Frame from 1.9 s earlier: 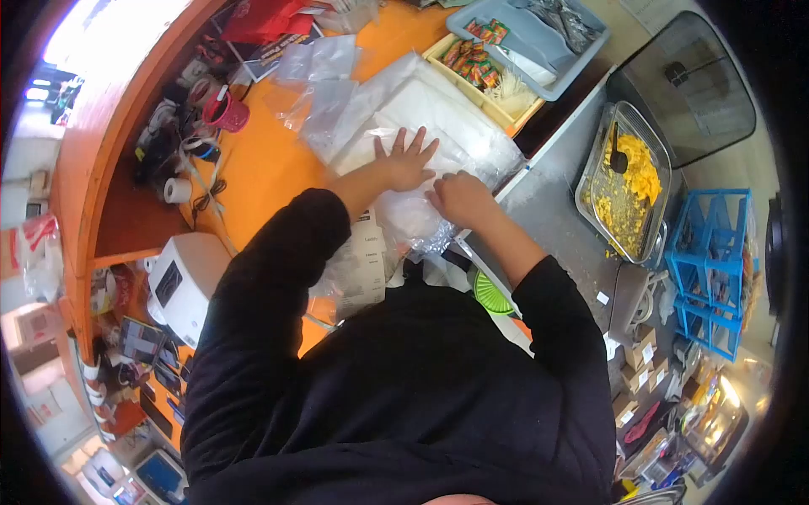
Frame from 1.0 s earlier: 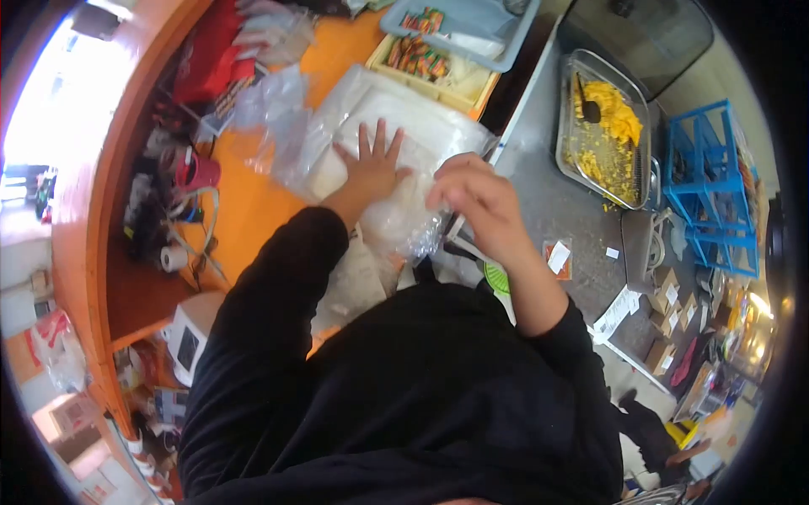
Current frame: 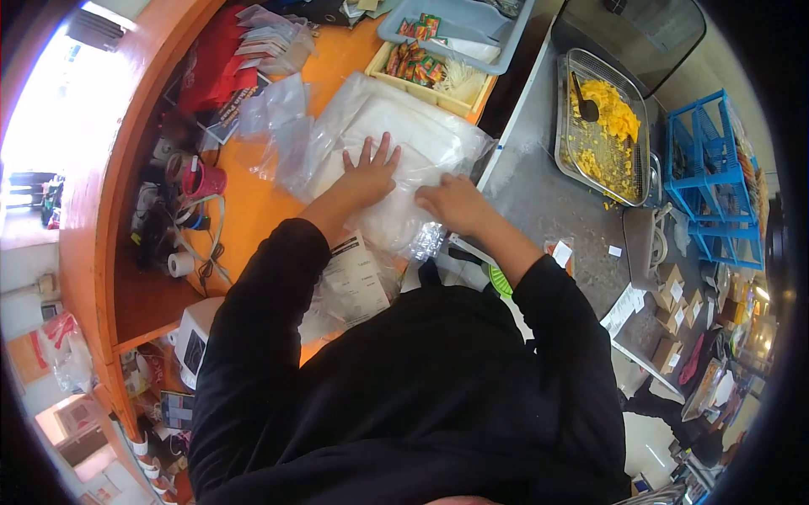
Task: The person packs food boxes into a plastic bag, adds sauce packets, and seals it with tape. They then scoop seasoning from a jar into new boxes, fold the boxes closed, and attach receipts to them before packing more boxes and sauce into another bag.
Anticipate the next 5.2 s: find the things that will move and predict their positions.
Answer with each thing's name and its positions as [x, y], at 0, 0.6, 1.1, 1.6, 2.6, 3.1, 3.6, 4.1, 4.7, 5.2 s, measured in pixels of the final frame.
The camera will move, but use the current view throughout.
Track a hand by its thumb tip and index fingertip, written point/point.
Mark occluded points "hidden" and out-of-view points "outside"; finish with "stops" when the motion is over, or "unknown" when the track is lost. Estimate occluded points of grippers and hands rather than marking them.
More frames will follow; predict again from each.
clear plastic carrier bag: hidden hidden hidden hidden hidden [411, 192] [425, 189] [568, 215] [635, 244] [662, 300]
left hand: [388, 185]/[397, 151] [386, 180]/[398, 151] [416, 192]/[418, 163] [427, 221]/[422, 211] [421, 191]/[420, 200] [384, 165]/[393, 163] [367, 188]/[395, 179] [435, 167]/[451, 142] [630, 206]/[634, 211] [666, 322]/[664, 322]
right hand: [427, 208]/[429, 204] [446, 215]/[442, 203] [422, 215]/[417, 179] [484, 191]/[491, 188] [443, 225]/[436, 219] [433, 194]/[433, 193] [431, 185]/[426, 182] [613, 124]/[592, 111] [701, 205]/[691, 201] [663, 337]/[668, 324]

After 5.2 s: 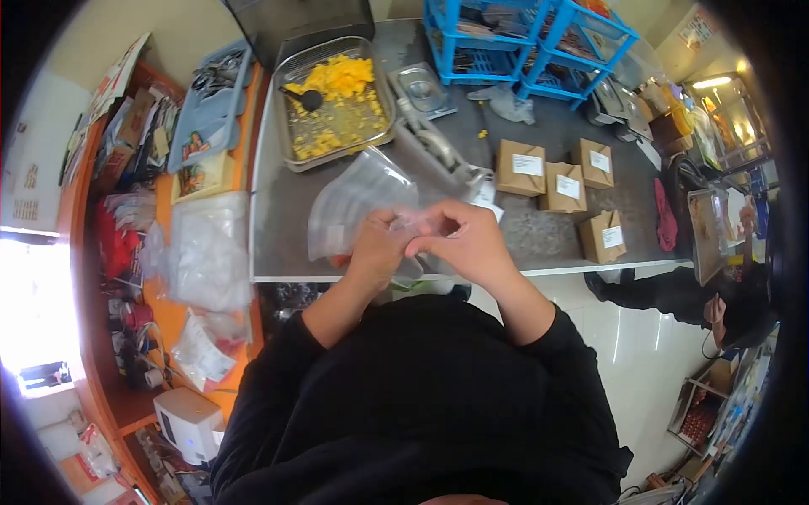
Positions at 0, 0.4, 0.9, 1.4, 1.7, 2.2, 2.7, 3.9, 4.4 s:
clear plastic carrier bag: [364, 208] [501, 194] [486, 221] [466, 259] [415, 240] [389, 205] [400, 210] [386, 203] [384, 207]
brown labelled food box: [521, 167] [521, 167] [521, 167] [521, 167] [521, 167] [512, 166] [475, 134] [405, 216] [405, 216]
brown labelled food box: [564, 187] [564, 187] [564, 187] [564, 187] [564, 187] [564, 187] hidden [561, 177] [501, 167]
left hand: [423, 220]/[426, 222] [444, 205]/[430, 191] [380, 241]/[380, 238] [388, 261]/[391, 235] [355, 247]/[353, 229] [335, 221]/[337, 214] [367, 229]/[367, 224] [332, 216]/[311, 204] [336, 232]/[328, 229]
right hand: [416, 242]/[424, 221] [560, 198]/[561, 195] [572, 221]/[581, 218] [527, 246]/[520, 213] [517, 196]/[536, 158] [517, 194]/[509, 135] [486, 174]/[480, 85] [524, 176]/[577, 163] [498, 194]/[517, 138]

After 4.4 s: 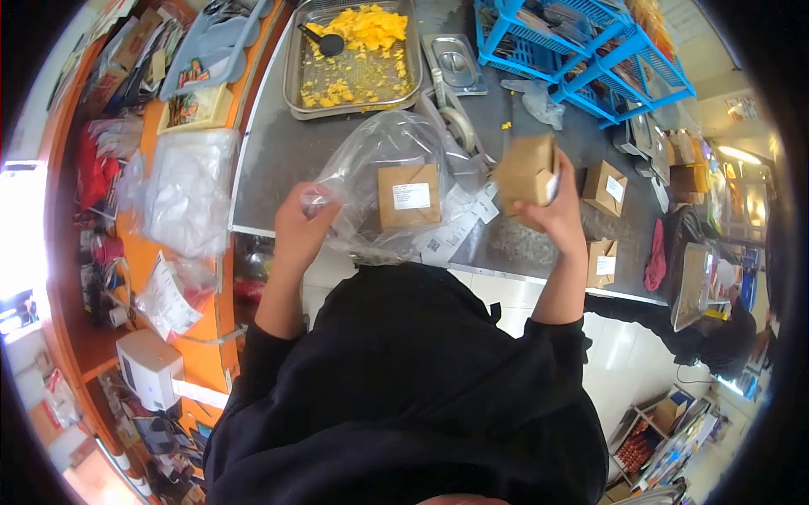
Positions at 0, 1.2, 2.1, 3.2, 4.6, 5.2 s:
clear plastic carrier bag: [392, 183] [393, 189] [387, 193] [382, 195] [594, 108] [592, 110]
brown labelled food box: [408, 196] [408, 196] hidden hidden [621, 169] [589, 148]
brown labelled food box: [527, 174] [388, 190] [388, 190] hidden [582, 144] [552, 126]
brown labelled food box: [602, 263] [594, 262] [436, 207] [441, 197] [618, 135] [592, 121]
brown labelled food box: [605, 188] [605, 188] [605, 188] [347, 191] [585, 112] [560, 97]
left hand: [333, 200]/[325, 195] [326, 162]/[299, 102] [343, 200]/[339, 139] [292, 187]/[273, 124] [627, 16]/outside [616, 55]/[613, 44]
right hand: [518, 203]/[551, 149] [589, 250]/[628, 235] [442, 220]/[440, 163] [364, 226]/[346, 168] [716, 125]/[706, 126] [666, 157]/[662, 151]

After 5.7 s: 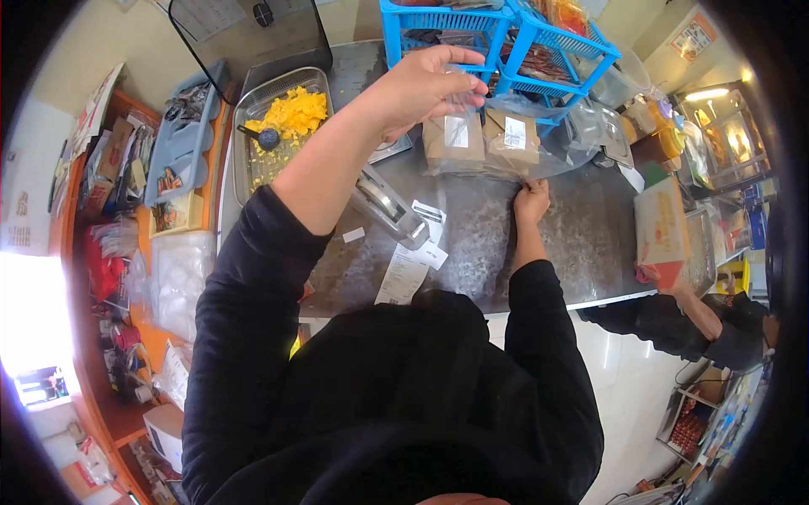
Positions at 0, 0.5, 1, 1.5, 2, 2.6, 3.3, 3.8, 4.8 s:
clear plastic carrier bag: [499, 133] [491, 120] [491, 120] [491, 120] [491, 120] [491, 120] [475, 110] [483, 120] [497, 131]
long white receipt: [412, 259] [404, 266] [441, 276] [491, 168] [487, 167] [488, 177] stops
left hand: [480, 80]/[479, 64] [388, 219]/[390, 222] [417, 279]/[416, 267] [484, 149]/[474, 152] [471, 147]/[452, 146] [301, 286]/[278, 274] [303, 428]/[316, 410] [235, 316]/[245, 321] [591, 328]/[604, 315]
right hand: [527, 179]/[527, 178] [440, 247]/[454, 251] [473, 264]/[478, 263] [512, 160]/[520, 164] [518, 155]/[530, 163] [423, 240]/[436, 239] [524, 95]/[519, 86] [508, 93]/[510, 82] [677, 296]/[667, 297]

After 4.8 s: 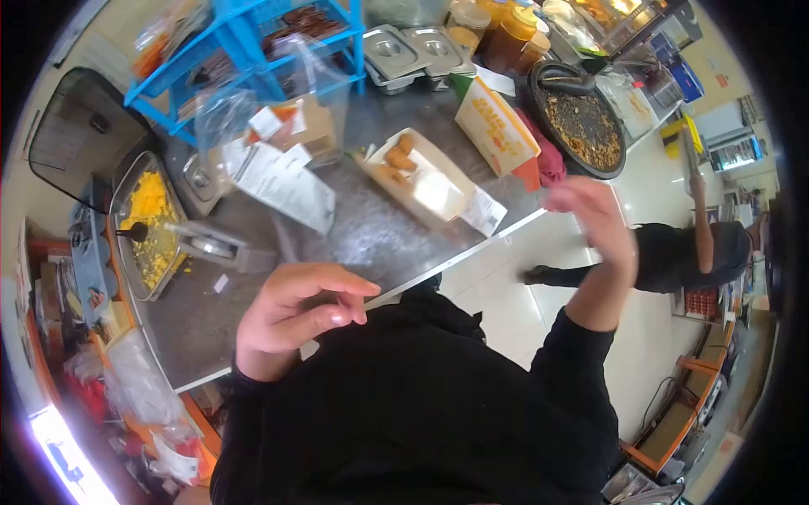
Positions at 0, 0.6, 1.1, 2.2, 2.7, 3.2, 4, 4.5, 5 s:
clear jar of orange seasoning: [531, 53] [531, 53] [534, 47] [568, 146] [560, 154] [576, 150] [541, 183] [520, 187] [498, 197]
round translucent jar lid: [540, 42] [540, 42] [532, 30] [588, 126] [575, 111] stops
green plastic scoop: hidden [588, 49] [588, 49] [588, 49] [583, 51] [608, 43] [556, 55] [544, 151] [531, 149]
left hand: [344, 323]/[368, 296] [521, 224]/[519, 205] [611, 164]/[604, 151] [553, 126]/[565, 131] [544, 131]/[552, 124] [552, 137]/[556, 130] [515, 208]/[529, 173] [492, 223]/[506, 193] [467, 233]/[481, 203]
right hand: [564, 196]/[552, 202] [560, 62]/[569, 42] [529, 43]/[538, 22] [619, 103]/[609, 86] [599, 55]/[601, 52] [623, 26]/[622, 24] [572, 72]/[568, 53] [582, 119]/[564, 132] [549, 139]/[528, 144]

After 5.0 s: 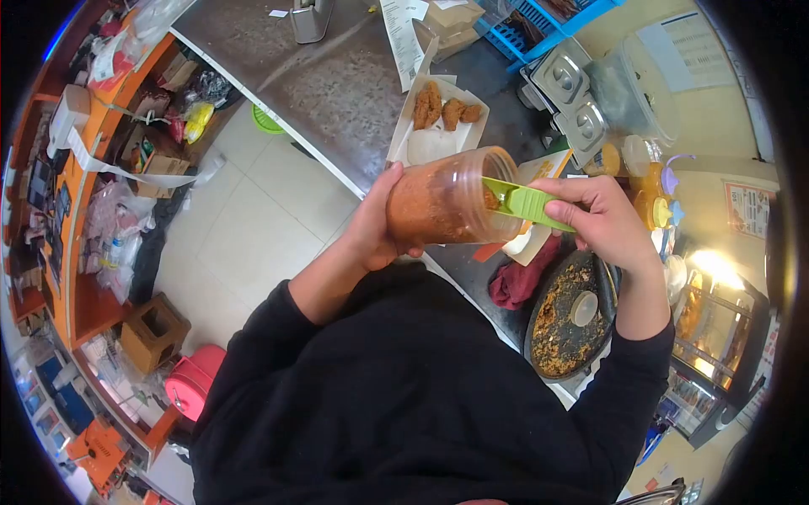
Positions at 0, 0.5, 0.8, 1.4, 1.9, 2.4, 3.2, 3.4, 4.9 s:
clear jar of orange seasoning: [453, 198] [414, 222] [409, 228] [418, 240] [454, 200] [537, 225] [462, 210] [457, 212] [555, 280]
green plastic scoop: [525, 203] [512, 115] [470, 95] [495, 102] [566, 160] [579, 255] [566, 208] [572, 220] [656, 303]
left hand: [393, 162]/[436, 178] [365, 183]/[405, 196] [357, 182]/[397, 194] [373, 186]/[410, 202] [392, 159]/[438, 177] [496, 176]/[524, 201] [410, 182]/[460, 197] [403, 184]/[455, 196] [539, 250]/[562, 269]
right hand: [547, 209]/[527, 189] [534, 117]/[523, 109] [495, 92]/[487, 82] [518, 104]/[511, 96] [601, 173]/[580, 156] [610, 271]/[599, 247] [590, 232]/[584, 219] [596, 249]/[591, 240] [658, 307]/[659, 307]

